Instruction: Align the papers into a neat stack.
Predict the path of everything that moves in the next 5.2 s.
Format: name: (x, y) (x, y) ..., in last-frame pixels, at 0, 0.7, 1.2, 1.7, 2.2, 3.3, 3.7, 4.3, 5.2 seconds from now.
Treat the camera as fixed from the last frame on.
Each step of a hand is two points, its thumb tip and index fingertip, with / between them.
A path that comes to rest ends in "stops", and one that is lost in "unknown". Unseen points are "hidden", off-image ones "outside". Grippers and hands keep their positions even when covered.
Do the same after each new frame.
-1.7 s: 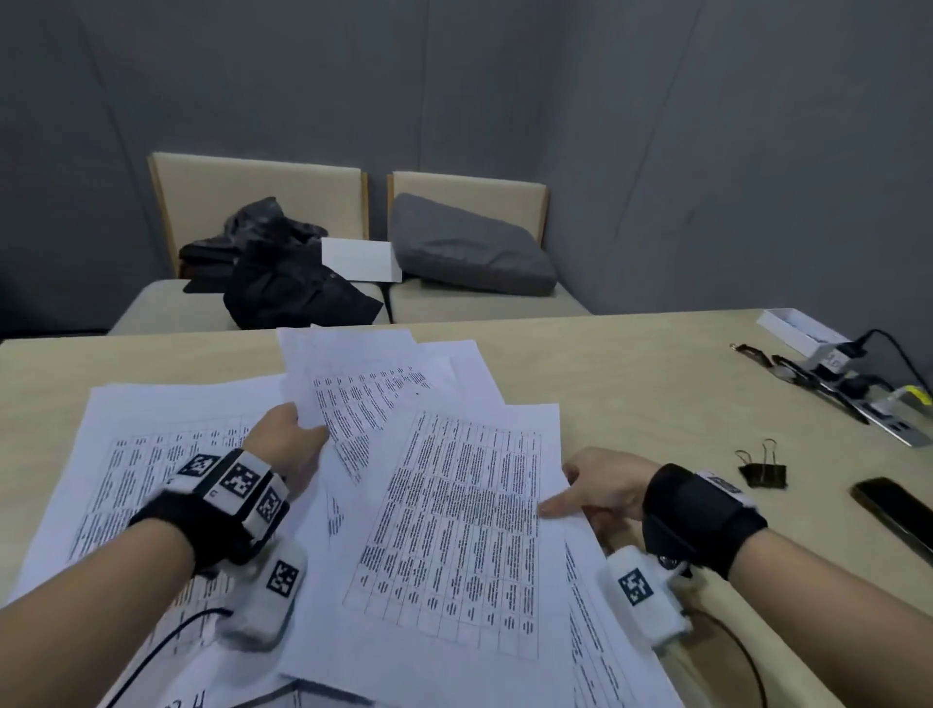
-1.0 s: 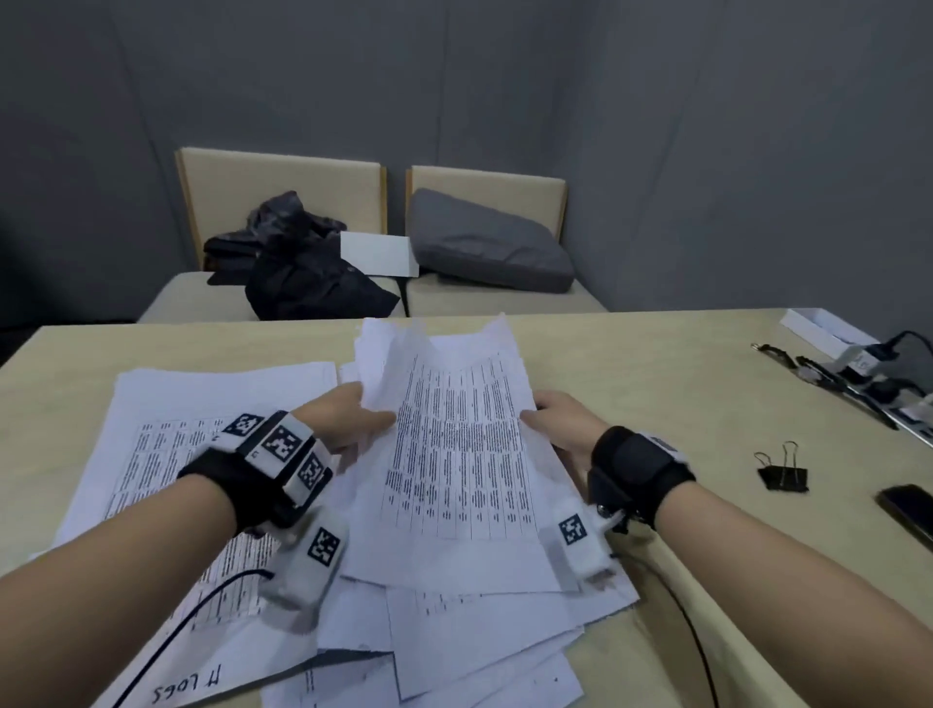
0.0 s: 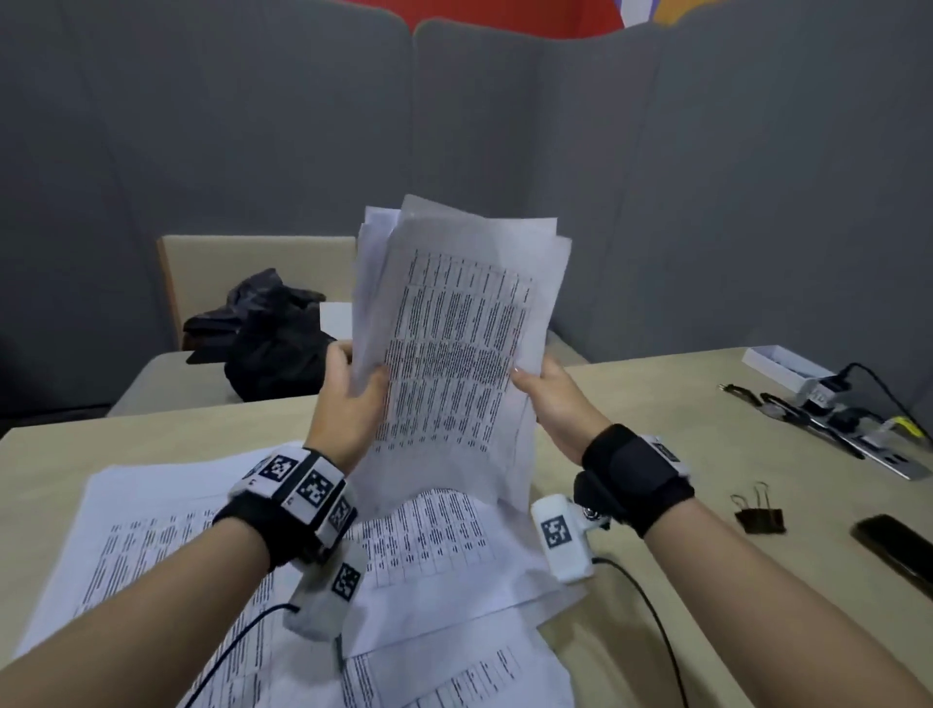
stack of printed papers: (452, 358) (451, 376) (466, 368) (275, 486) (197, 573) (420, 477) (427, 434) (293, 524) (299, 535)
left hand: (389, 360)/(371, 353) (388, 371)/(353, 356) (400, 398)/(405, 388) (189, 497)/(191, 492) (51, 629)/(12, 629) (369, 544)/(327, 476) (396, 427)/(370, 453) (244, 569)/(220, 585) (254, 552)/(207, 596)
right hand: (508, 363)/(508, 346) (518, 357)/(518, 343) (534, 394)/(522, 379) (362, 446)/(357, 434) (335, 501)/(342, 492) (448, 486)/(464, 470) (471, 436)/(458, 426) (414, 566)/(446, 520) (425, 595)/(445, 570)

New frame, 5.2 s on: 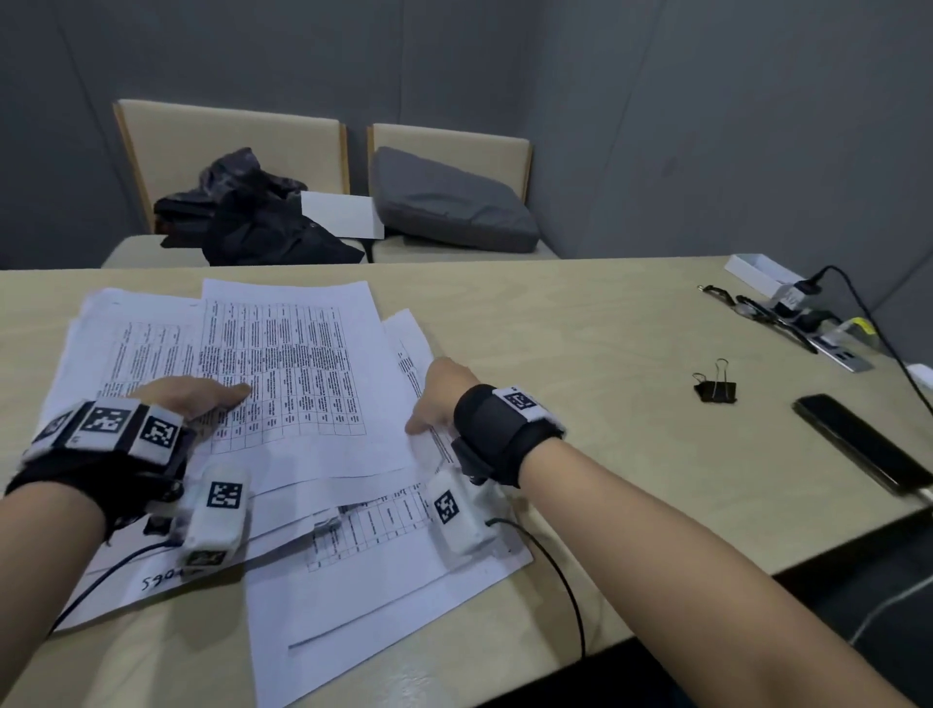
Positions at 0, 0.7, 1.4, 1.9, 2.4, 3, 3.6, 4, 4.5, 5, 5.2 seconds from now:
stack of printed papers: (292, 380) (286, 384) (293, 383) (292, 380) (299, 385) (307, 392) (401, 347) (450, 162) (452, 243) (387, 215) (265, 266)
left hand: (249, 388)/(208, 415) (252, 390)/(215, 436) (251, 391)/(216, 438) (255, 393)/(207, 422) (257, 392)/(211, 432) (265, 390)/(230, 400) (345, 341)/(352, 322) (370, 218)/(363, 178) (378, 189)/(356, 187) (296, 199)/(293, 197) (158, 227)/(145, 228)
right hand: (410, 428)/(429, 409) (372, 440)/(403, 406) (440, 406)/(445, 409) (389, 419)/(420, 424) (526, 311)/(523, 309) (531, 284)/(522, 282) (460, 329)/(467, 336) (510, 161)/(519, 142) (553, 209)/(544, 192) (475, 196)/(468, 182) (350, 231)/(359, 234)

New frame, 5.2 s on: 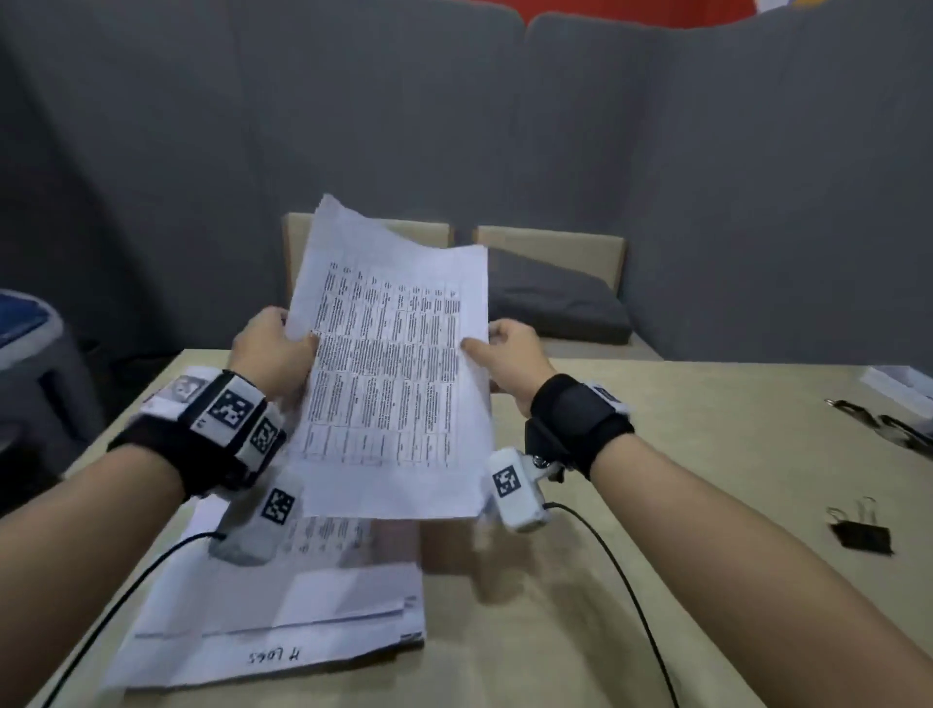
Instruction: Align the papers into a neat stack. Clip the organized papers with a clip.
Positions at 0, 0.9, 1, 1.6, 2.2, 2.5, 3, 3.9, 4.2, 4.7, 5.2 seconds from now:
stack of printed papers: (391, 365) (341, 510) (341, 512) (413, 283) (449, 332) (451, 349) (457, 339) (445, 516) stops
black and orange binder clip: (862, 536) (862, 536) (862, 536) (862, 536) (862, 536) (862, 536) (862, 536) (862, 536) (862, 536) (850, 534) (626, 429)
left hand: (319, 333)/(308, 332) (285, 478)/(247, 513) (290, 485)/(255, 516) (353, 295)/(331, 269) (393, 300)/(380, 292) (400, 338)/(391, 331) (390, 357)/(388, 351) (383, 516)/(349, 520) (404, 483)/(356, 496) (484, 431)/(468, 426) (472, 403)/(448, 396)
right hand: (465, 340)/(472, 343) (384, 465)/(404, 465) (378, 476)/(395, 474) (492, 279)/(496, 261) (547, 296)/(540, 298) (546, 323)/(536, 330) (539, 349)/(531, 340) (517, 502)/(545, 516) (533, 475)/(557, 509) (824, 494)/(848, 469) (641, 413)/(644, 392)

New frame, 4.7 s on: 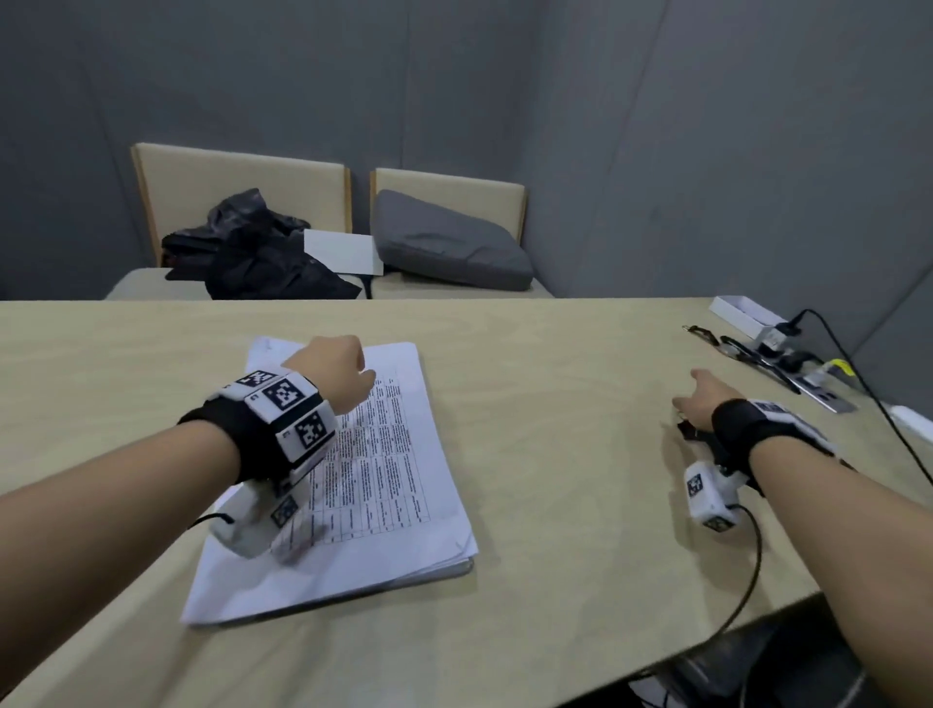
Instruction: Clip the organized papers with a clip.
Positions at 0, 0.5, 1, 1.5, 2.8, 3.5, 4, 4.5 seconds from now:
black and orange binder clip: (691, 429) (510, 354) (345, 309) (399, 319) (411, 323) (387, 305) (379, 318) (384, 335)
left hand: (371, 366)/(356, 364) (357, 338)/(333, 335) (348, 295)/(350, 307) (368, 373)/(345, 350) (367, 373)/(344, 352) (361, 363)/(358, 342) stops
right hand: (674, 400)/(693, 378) (526, 341)/(529, 321) (348, 275)/(351, 295) (395, 301)/(409, 317) (417, 308)/(421, 317) (389, 318)/(390, 293) (384, 327)/(390, 307) (380, 333)/(388, 310)

